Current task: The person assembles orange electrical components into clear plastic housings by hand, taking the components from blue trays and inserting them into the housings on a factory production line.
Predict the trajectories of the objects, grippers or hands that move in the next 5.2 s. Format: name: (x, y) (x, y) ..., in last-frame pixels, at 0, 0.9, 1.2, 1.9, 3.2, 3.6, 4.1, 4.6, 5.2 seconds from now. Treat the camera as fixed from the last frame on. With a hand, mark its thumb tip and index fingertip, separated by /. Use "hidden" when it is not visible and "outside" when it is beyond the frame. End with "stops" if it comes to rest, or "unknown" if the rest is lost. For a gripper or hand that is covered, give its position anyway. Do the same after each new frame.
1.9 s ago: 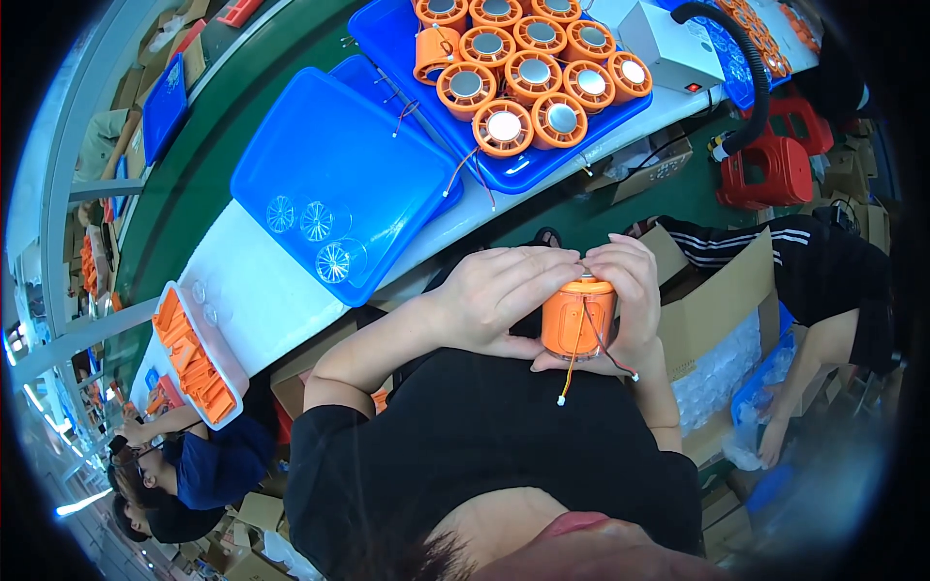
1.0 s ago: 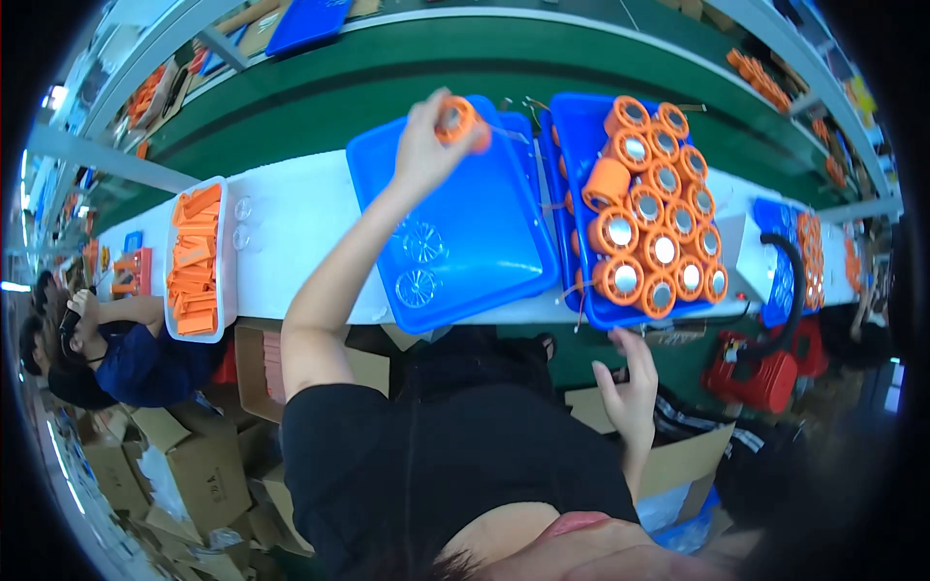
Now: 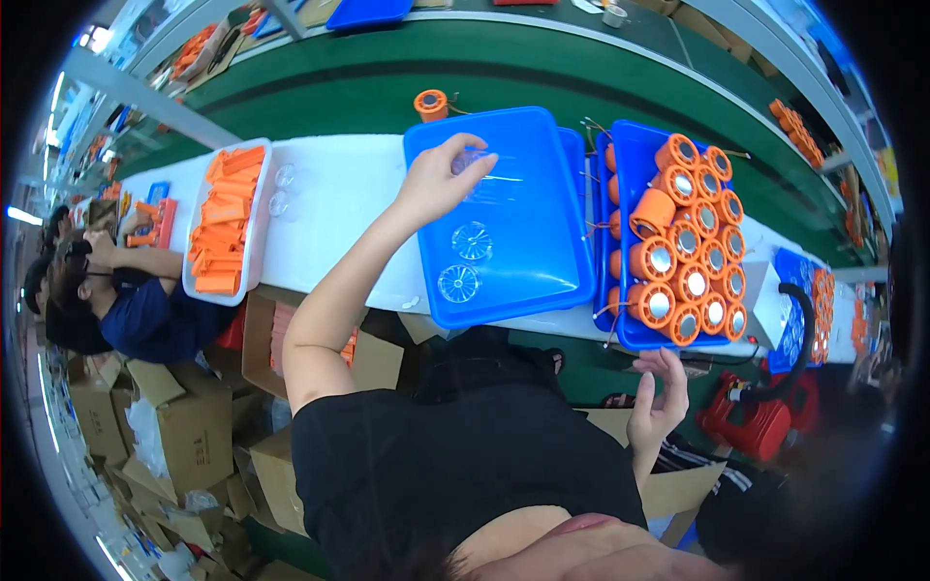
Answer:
clear plastic housing: (472, 164) (679, 454) (693, 451) (699, 392) (708, 460) (713, 457) (726, 440) (701, 440) (648, 438)
orange wired cylindrical component: (654, 304) (654, 304) (664, 291) (708, 397) (696, 385) (698, 389) (708, 406) (681, 410) (627, 402)
left hand: (498, 167)/(489, 156) (677, 319)/(703, 274) (671, 322)/(695, 279) (751, 375)/(743, 395) (719, 384)/(708, 383) (722, 386)/(715, 381) (731, 409)/(732, 395) (695, 425)/(712, 401) (625, 426)/(659, 408)
right hand: (641, 377)/(663, 345) (687, 474)/(703, 453) (707, 473)/(714, 448) (711, 404)/(710, 389) (728, 468)/(725, 458) (733, 466)/(732, 452) (735, 448)/(752, 442) (705, 451)/(728, 445) (664, 452)/(684, 431)

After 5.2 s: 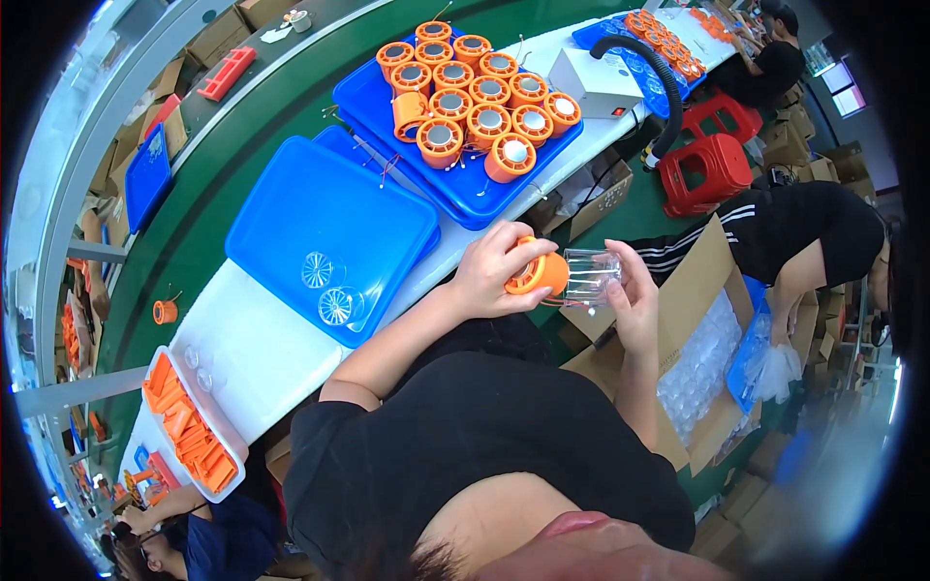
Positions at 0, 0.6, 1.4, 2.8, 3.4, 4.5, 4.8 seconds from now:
clear plastic housing: (590, 277) (591, 279) (616, 259) (620, 213) (621, 189) (614, 210) (610, 213)
orange wired cylindrical component: (538, 270) (526, 278) (573, 248) (587, 203) (581, 185) (603, 205) (603, 208)
left hand: (545, 293)/(553, 250) (534, 287)/(532, 245) (569, 238)/(566, 219) (605, 224)/(579, 183) (597, 198)/(568, 168) (575, 177)/(592, 182) (571, 174)/(596, 183)
right hand: (606, 277)/(610, 241) (613, 281)/(615, 245) (633, 251)/(621, 229) (633, 211)/(631, 197) (628, 211)/(633, 195) (615, 233)/(612, 190) (613, 244)/(617, 195)

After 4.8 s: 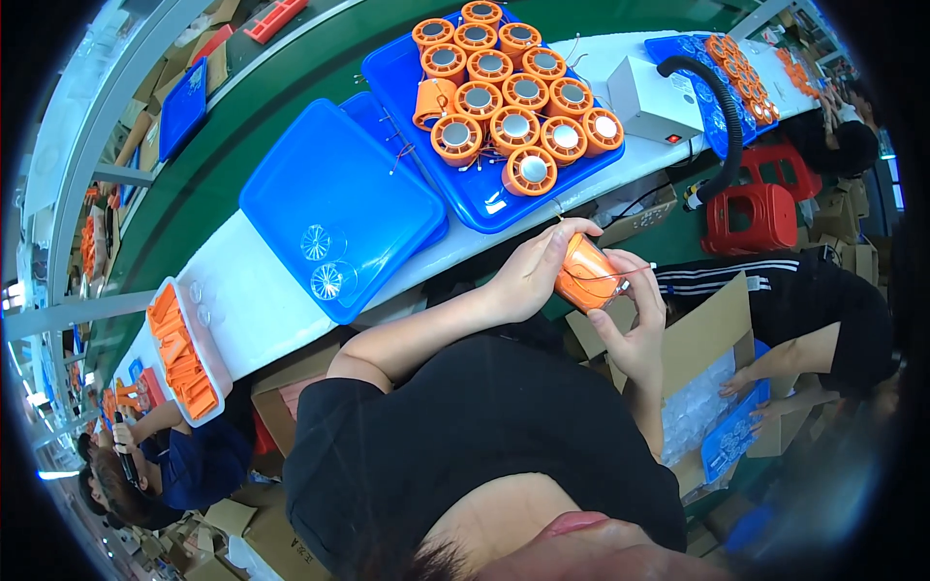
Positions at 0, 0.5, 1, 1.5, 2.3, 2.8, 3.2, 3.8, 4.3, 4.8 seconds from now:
clear plastic housing: (593, 279) (588, 326) (595, 329) (584, 329) (274, 127) (241, 171) stops
orange wired cylindrical component: (586, 272) (584, 319) (596, 322) (584, 324) (274, 126) (240, 170) stops
clear plastic housing: (317, 243) (317, 243) (317, 243) (317, 243) (317, 243) (319, 250) (409, 191) (509, 245) (618, 276) (665, 291)
orange wired cylindrical component: (456, 138) (456, 138) (456, 138) (456, 138) (456, 138) (456, 138) (456, 138) (456, 138) (456, 138) (439, 126)
left hand: (557, 228)/(596, 235) (569, 267)/(603, 241) (572, 363)/(598, 277) (561, 378)/(583, 285) (280, 129)/(255, 126) (318, 253)/(303, 227) (411, 228)/(343, 156) (514, 292)/(505, 198) (461, 162)/(441, 107) (464, 142)/(426, 100)
right hand: (589, 310)/(611, 257) (566, 359)/(594, 269) (557, 370)/(615, 277) (548, 381)/(595, 284) (538, 250)/(546, 222) (517, 206)/(521, 174) (444, 236)/(469, 174) (532, 239)/(530, 190) (642, 292)/(610, 251) (680, 292)/(656, 255)

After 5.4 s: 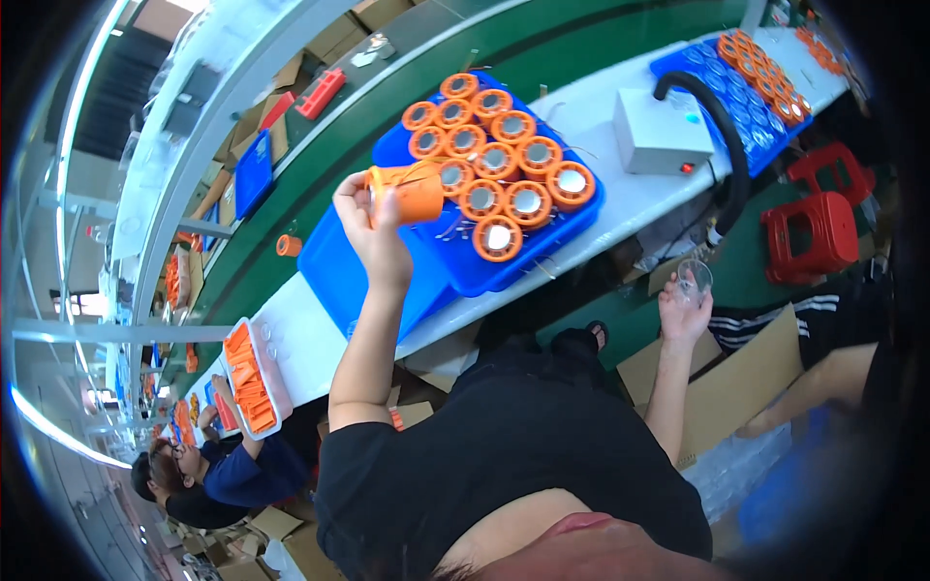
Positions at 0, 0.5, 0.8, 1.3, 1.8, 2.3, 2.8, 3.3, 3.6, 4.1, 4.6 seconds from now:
clear plastic housing: (692, 280) (686, 244) (687, 245) (734, 315) (732, 331) (727, 316) (663, 312) (612, 330) (612, 321) (632, 311) (628, 310)
orange wired cylindrical component: (407, 193) (646, 301) (662, 295) (680, 240) (698, 252) (675, 279) (622, 291) (581, 307) (587, 292) (605, 293) (601, 291)
left hand: (386, 190)/(369, 171) (656, 252)/(687, 277) (677, 248)/(695, 274) (690, 224)/(703, 237) (719, 248)/(711, 236) (684, 247)/(689, 258) (632, 286)/(627, 258) (578, 308)/(580, 270) (583, 301)/(589, 267) (613, 320)/(609, 260) (607, 307)/(601, 261)
right hand: (707, 287)/(686, 268) (707, 239)/(692, 231) (708, 236)/(695, 236) (753, 301)/(750, 299) (755, 321)/(750, 316) (748, 314)/(750, 298) (651, 330)/(686, 302) (633, 314)/(619, 301) (622, 325)/(627, 304) (629, 331)/(637, 319) (618, 344)/(626, 334)

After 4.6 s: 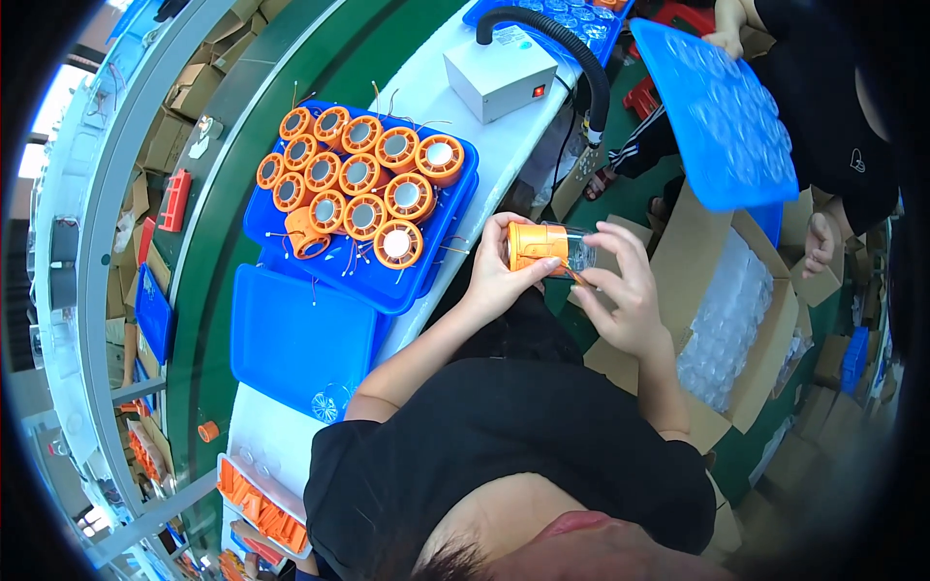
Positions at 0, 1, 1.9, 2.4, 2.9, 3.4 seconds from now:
clear plastic housing: (575, 251) (563, 314) (575, 323) (564, 346) (496, 412) (391, 469)
orange wired cylindrical component: (538, 247) (554, 312) (567, 320) (562, 340) (495, 406) (386, 466)
left hand: (556, 260)/(525, 220) (543, 330)/(548, 269) (526, 315)/(568, 267) (543, 395)/(547, 281) (493, 425)/(472, 377) (381, 483)/(380, 417)
right hand: (587, 289)/(590, 277) (586, 301)/(574, 278) (591, 329)/(589, 285) (580, 390)/(565, 290) (494, 456)/(497, 368) (411, 496)/(370, 416)

